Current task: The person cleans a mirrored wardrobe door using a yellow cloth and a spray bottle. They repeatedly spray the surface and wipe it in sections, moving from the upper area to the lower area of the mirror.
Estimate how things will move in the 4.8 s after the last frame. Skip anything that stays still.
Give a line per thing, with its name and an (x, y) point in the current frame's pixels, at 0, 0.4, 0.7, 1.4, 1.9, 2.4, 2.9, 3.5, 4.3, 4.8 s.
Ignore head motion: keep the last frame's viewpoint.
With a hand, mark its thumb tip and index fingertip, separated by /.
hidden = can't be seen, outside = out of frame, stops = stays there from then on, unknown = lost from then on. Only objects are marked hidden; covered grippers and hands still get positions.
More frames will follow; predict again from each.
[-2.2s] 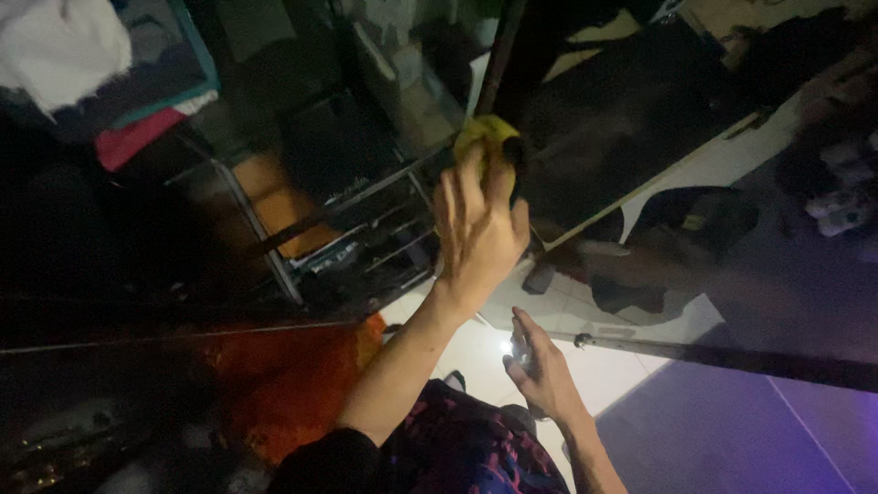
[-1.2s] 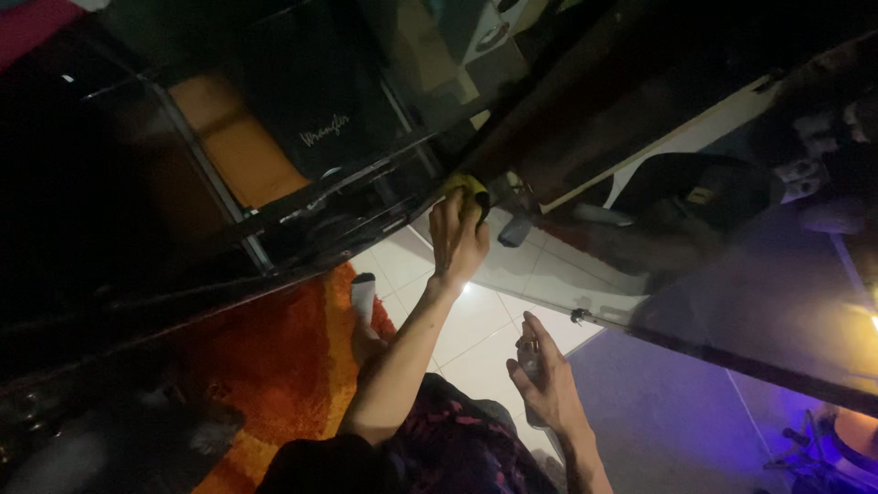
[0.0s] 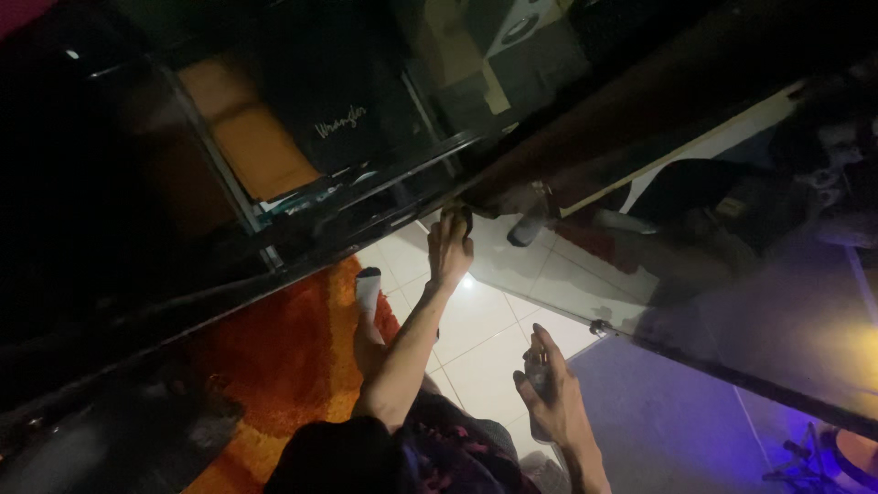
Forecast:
yellow cloth with black trim: (457, 220) (451, 301) (453, 343) (457, 262) (487, 237) (629, 175) (538, 181) (483, 185) (532, 178) outside
clear spray bottle with gold nozzle: (538, 381) (526, 373) (512, 374) (528, 382) (522, 384) (512, 381) (521, 376) (520, 378) (514, 375) (520, 378)
left hand: (465, 241)/(462, 218) (435, 298)/(454, 278) (428, 345)/(457, 322) (451, 272)/(455, 245) (485, 224)/(482, 193) (645, 196)/(642, 131) (706, 156)/(714, 108) (500, 221)/(491, 183) (550, 199)/(539, 152) outside
right hand: (517, 375)/(539, 325) (504, 370)/(526, 317) (491, 375)/(506, 326) (507, 375)/(534, 327) (503, 379)/(529, 331) (494, 380)/(514, 329) (502, 379)/(526, 331) (503, 374)/(527, 328) stops

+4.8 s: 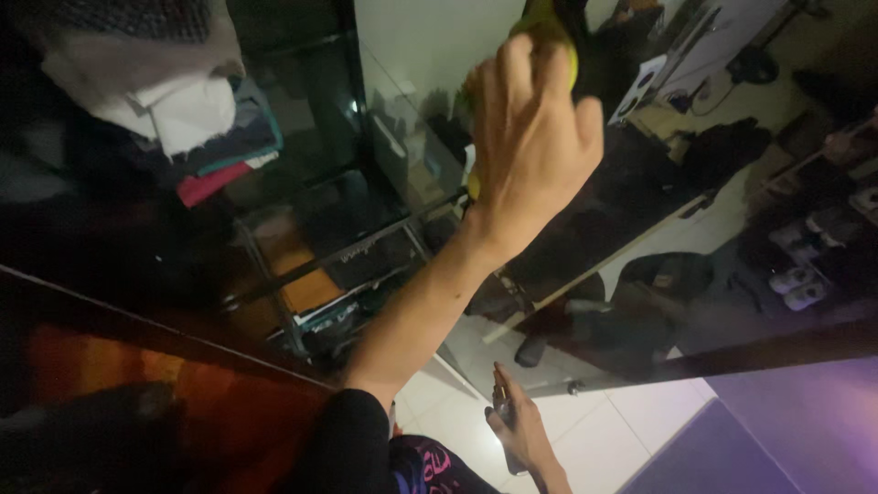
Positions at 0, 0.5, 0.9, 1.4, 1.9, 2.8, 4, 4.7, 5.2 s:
yellow cloth with black trim: (538, 58) (525, 91) (516, 113) (472, 212) (451, 266) (453, 293) (451, 302) (470, 254) (502, 111)
clear spray bottle with gold nozzle: (506, 417) (503, 415) (502, 421) (501, 419) (504, 421) (496, 398) (502, 400) (496, 399) (507, 407)
right hand: (491, 415)/(501, 364) (488, 414)/(497, 364) (488, 420)/(494, 371) (487, 421)/(495, 373) (490, 419)/(497, 372) (478, 397)/(491, 353) (486, 399)/(501, 358) (481, 394)/(494, 350) (490, 401)/(505, 356)

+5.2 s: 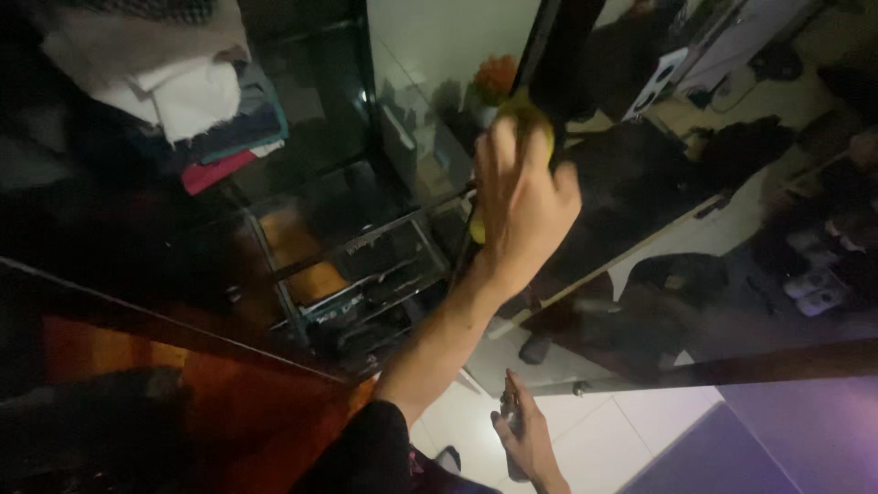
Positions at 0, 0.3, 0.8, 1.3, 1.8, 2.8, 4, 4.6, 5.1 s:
yellow cloth with black trim: (521, 134) (512, 116) (446, 199) (451, 344) (481, 393) (516, 397) hidden (764, 7) outside
clear spray bottle with gold nozzle: (513, 423) (519, 434) (530, 438) (526, 443) (540, 443) (568, 428) (731, 461) (680, 425) (682, 423)
left hand: (556, 167)/(543, 124) outside/(656, 13) (400, 239)/(431, 186) (424, 333)/(456, 319) (466, 373)/(486, 365) (508, 396)/(529, 373) unknown
right hand: (496, 416)/(512, 371) (500, 426)/(518, 380) (514, 429)/(534, 381) (509, 425)/(538, 382) (519, 423)/(547, 374) (545, 437)/(563, 390) (729, 431)/(839, 437) (690, 396)/(774, 392) (691, 392)/(764, 386)

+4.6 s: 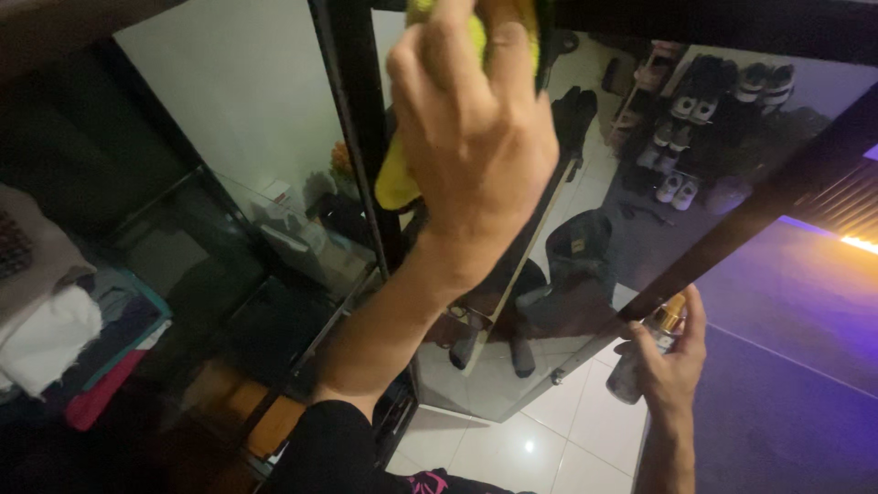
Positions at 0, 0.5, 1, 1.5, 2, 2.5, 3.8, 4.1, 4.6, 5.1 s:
yellow cloth with black trim: (453, 69) (717, 60) (785, 81) (402, 72) (456, 68) (755, 75) (366, 92) (408, 98) (656, 98) (650, 181)
clear spray bottle with gold nozzle: (645, 353) (646, 348) (641, 356) (652, 346) (643, 349) (616, 370) (642, 355) (634, 356) (612, 369) (607, 366)
left hand: (498, 60)/outside (789, 75)/(771, 69) outside (463, 59)/(460, 39) (514, 70)/(494, 12) (856, 88)/(835, 98) (412, 68)/(381, 22) (466, 74)/(434, 26) (720, 94)/(706, 97) (665, 202)/(665, 198)
right hand: (636, 324)/(685, 281) (636, 319)/(678, 279) (637, 314)/(666, 285) (640, 319)/(683, 276) (629, 320)/(672, 278) (614, 326)/(619, 312) (628, 329)/(674, 287) (619, 332)/(662, 287) (601, 331)/(631, 292) (592, 331)/(611, 300)

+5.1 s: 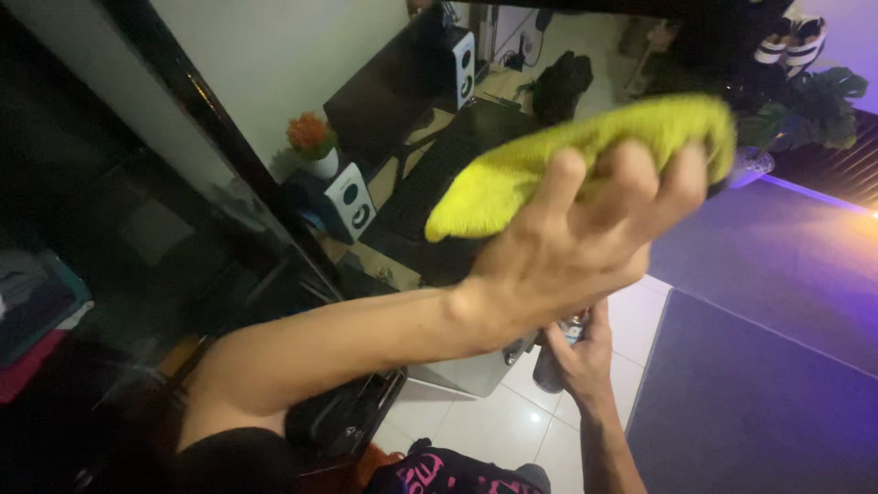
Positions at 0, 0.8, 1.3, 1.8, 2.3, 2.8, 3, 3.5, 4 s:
yellow cloth with black trim: (576, 158) (518, 78) (506, 213) (494, 220) (512, 96) (485, 284) (476, 304) (517, 384) (494, 419)
clear spray bottle with gold nozzle: (558, 351) (552, 344) (548, 362) (545, 362) (545, 355) (563, 366) (574, 370) (554, 407) (522, 411)
left hand: (591, 182)/(592, 177) (589, 133)/(580, 127) (576, 220)/(596, 199) (557, 246)/(546, 225) (619, 110)/(606, 97) (526, 302)/(523, 278) (520, 335)/(524, 309) (510, 386)/(522, 360) (524, 441)/(522, 392)
right hand: (545, 316)/(566, 283) (533, 327)/(571, 275) (532, 330)/(551, 285) (525, 342)/(552, 290) (526, 342)/(557, 290) (544, 349)/(579, 298) (555, 352)/(594, 302) (547, 405)/(579, 339) (512, 389)/(536, 351)

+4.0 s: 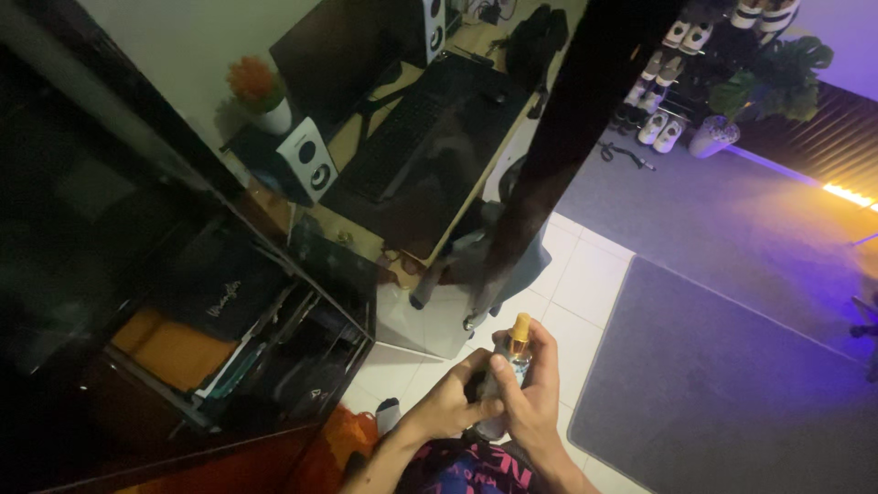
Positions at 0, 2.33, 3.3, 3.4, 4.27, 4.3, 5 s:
yellow cloth with black trim: (476, 388) (706, 142) (694, 119) (693, 120) (685, 124) (681, 124) (631, 139)
clear spray bottle with gold nozzle: (505, 380) (430, 343) (436, 344) (438, 343) (454, 349) stops
left hand: (506, 410)/(504, 361) (428, 369)/(450, 330) (436, 367)/(457, 337) (439, 368)/(459, 336) (457, 372)/(471, 337) stops
right hand: (496, 360)/(521, 322) (706, 106)/(747, 62) (741, 79)/(747, 11) unknown

